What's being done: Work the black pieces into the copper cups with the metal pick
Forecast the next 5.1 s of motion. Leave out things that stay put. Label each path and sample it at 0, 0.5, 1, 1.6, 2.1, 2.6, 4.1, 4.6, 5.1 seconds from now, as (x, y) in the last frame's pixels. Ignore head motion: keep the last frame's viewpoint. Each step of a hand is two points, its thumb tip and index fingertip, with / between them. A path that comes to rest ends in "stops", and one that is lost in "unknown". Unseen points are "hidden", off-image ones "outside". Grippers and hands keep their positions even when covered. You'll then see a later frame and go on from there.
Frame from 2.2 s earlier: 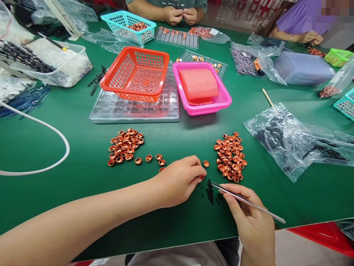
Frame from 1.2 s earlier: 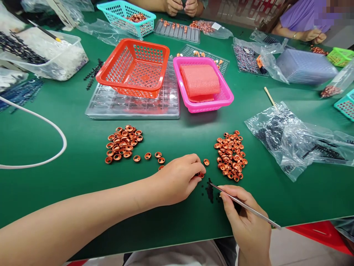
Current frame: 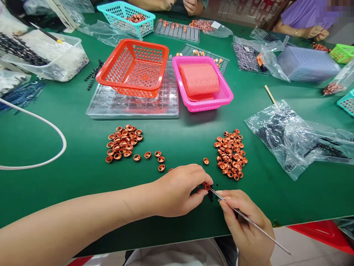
metal tweezers (pick): (249, 220) (249, 222) (248, 221) (248, 223) (249, 223) (248, 221) (267, 222) (262, 221) (263, 222)
small copper cup: (206, 186) (207, 187) (206, 187) (207, 187) (206, 187) (206, 187) (211, 192) (185, 165) (181, 164)
left hand: (165, 190)/(172, 189) (166, 191)/(173, 189) (165, 188)/(173, 189) (166, 189)/(173, 188) (166, 188)/(172, 189) (166, 189)/(172, 191) (168, 190)/(174, 191) (143, 170)/(144, 167) (161, 167)/(165, 155)
right hand: (184, 206)/(184, 201) (184, 207)/(184, 203) (184, 207)/(185, 202) (184, 207)/(185, 202) (186, 207)/(185, 204) (185, 206)/(184, 202) (198, 206)/(203, 205) (193, 208)/(199, 205) (192, 208)/(197, 206)

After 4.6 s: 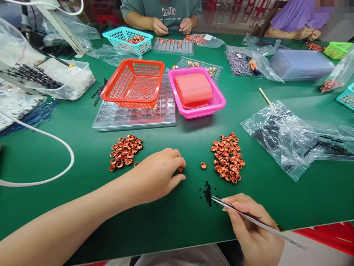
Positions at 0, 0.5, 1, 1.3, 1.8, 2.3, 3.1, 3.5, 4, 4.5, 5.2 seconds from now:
metal tweezers (pick): (258, 222) (259, 223) (269, 223) (270, 225) (264, 222) (266, 224) (265, 223) (264, 224) (268, 230) (253, 223) (250, 226)
small copper cup: (181, 168) (178, 167) (175, 166) stops
small copper cup: (203, 166) (203, 166) (206, 167) (205, 184) (202, 181) (203, 182) (203, 182) (203, 182) (207, 189) stops
left hand: (141, 176)/(142, 172) (159, 172)/(162, 160) (163, 169)/(164, 168) (159, 186)/(164, 186) (159, 183)/(164, 184) (161, 183)/(164, 183) (161, 183)/(164, 183) (160, 184)/(164, 183) (166, 191)/(168, 192) (167, 195)/(170, 195) (167, 194)/(170, 194)
right hand: (191, 212)/(195, 208) (190, 212)/(193, 209) (198, 209)/(205, 207) (200, 212)/(202, 208) (196, 209)/(197, 207) (197, 210)/(199, 207) (196, 210)/(197, 207) (196, 209)/(196, 208) (197, 212)/(200, 211) (185, 209)/(186, 207) (184, 211)/(185, 208)

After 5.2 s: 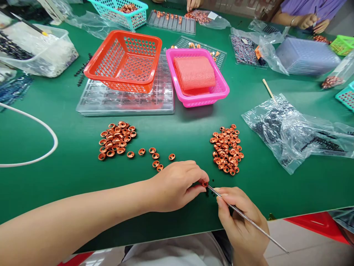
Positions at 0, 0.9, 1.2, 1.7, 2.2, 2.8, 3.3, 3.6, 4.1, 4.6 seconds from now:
metal tweezers (pick): (247, 218) (241, 225) (241, 224) (242, 224) (240, 223) (237, 230) (249, 226) (259, 227) (250, 225) (247, 226)
right hand: (181, 201)/(183, 199) (178, 202)/(178, 202) (178, 201)/(178, 201) (179, 202)/(178, 200) (178, 202)/(176, 199) (178, 203)/(176, 203) (180, 202)/(181, 201) (189, 205)/(195, 204) (182, 203)/(184, 202) (181, 203)/(182, 203)

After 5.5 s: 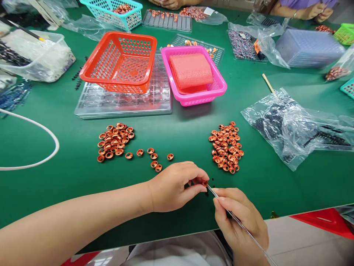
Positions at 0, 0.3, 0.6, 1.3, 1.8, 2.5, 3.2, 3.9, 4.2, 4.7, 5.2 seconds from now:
metal tweezers (pick): (242, 225) (242, 226) (241, 227) (243, 231) (249, 233) (265, 227) (254, 227) (267, 230) (283, 228) (278, 224) (278, 221)
small copper cup: (204, 183) (205, 184) (205, 184) (204, 186) (208, 188) (208, 189) (207, 189) (196, 176) hidden hidden hidden
left hand: (166, 186)/(169, 185) (167, 187)/(169, 185) (167, 186)/(169, 185) (164, 188)/(168, 191) (167, 190)/(169, 188) (168, 192)/(168, 187) (167, 193)/(169, 189) (152, 176)/(154, 178) (129, 164)/(130, 167) (178, 163)/(183, 162) (180, 163)/(183, 162)
right hand: (179, 203)/(178, 202) (179, 203)/(179, 202) (180, 204)/(178, 204) (181, 205)/(177, 205) (181, 204)/(181, 204) (188, 203)/(193, 203) (181, 202)/(182, 202) (189, 205)/(192, 205) (199, 203)/(205, 202) (197, 199)/(202, 199) (197, 198)/(203, 198)

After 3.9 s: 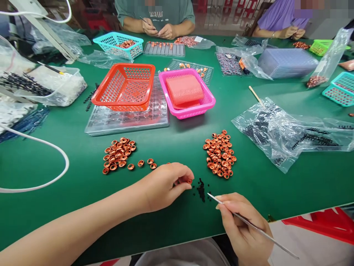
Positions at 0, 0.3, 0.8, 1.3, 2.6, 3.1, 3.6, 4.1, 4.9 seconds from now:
metal tweezers (pick): (252, 225) (266, 223) (263, 220) (263, 217) (247, 207) (245, 209) (251, 217) (239, 213) (236, 217)
small copper cup: hidden hidden hidden (214, 168) (195, 176) (195, 176) (198, 183) (196, 184) (195, 185)
left hand: (148, 183)/(151, 184) (128, 173)/(129, 175) (173, 169)/(177, 168) (174, 169)/(177, 168) (158, 182)/(162, 179) (158, 182)/(162, 179) (161, 189)/(164, 187) (161, 191)/(166, 189) (162, 190)/(166, 190)
right hand: (184, 209)/(185, 208) (194, 206)/(197, 204) (192, 203)/(195, 202) (192, 202)/(196, 200) (186, 202)/(189, 200) (184, 203)/(187, 201) (187, 204)/(191, 205) (178, 204)/(181, 203) (175, 206)/(176, 203)

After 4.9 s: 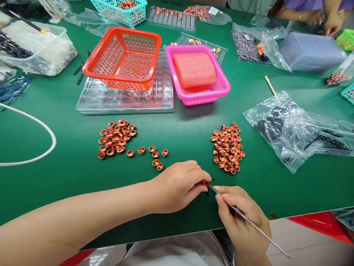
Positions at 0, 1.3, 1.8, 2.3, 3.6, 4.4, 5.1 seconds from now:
metal tweezers (pick): (249, 220) (251, 232) (253, 228) (259, 226) (232, 242) (251, 253) (283, 235)
small copper cup: (205, 183) (207, 189) (211, 189) (210, 189) (211, 202) (215, 204) (184, 168)
left hand: (168, 185)/(172, 185) (167, 188)/(170, 191) (169, 189)/(172, 188) (170, 189)/(172, 187) (173, 202)/(175, 205) (172, 203)/(176, 205) (135, 165)/(141, 169)
right hand: (179, 200)/(182, 199) (182, 205)/(182, 204) (184, 202)/(185, 204) (187, 203)/(192, 203) (178, 211)/(167, 203) (179, 208)/(176, 211) (200, 197)/(204, 197)

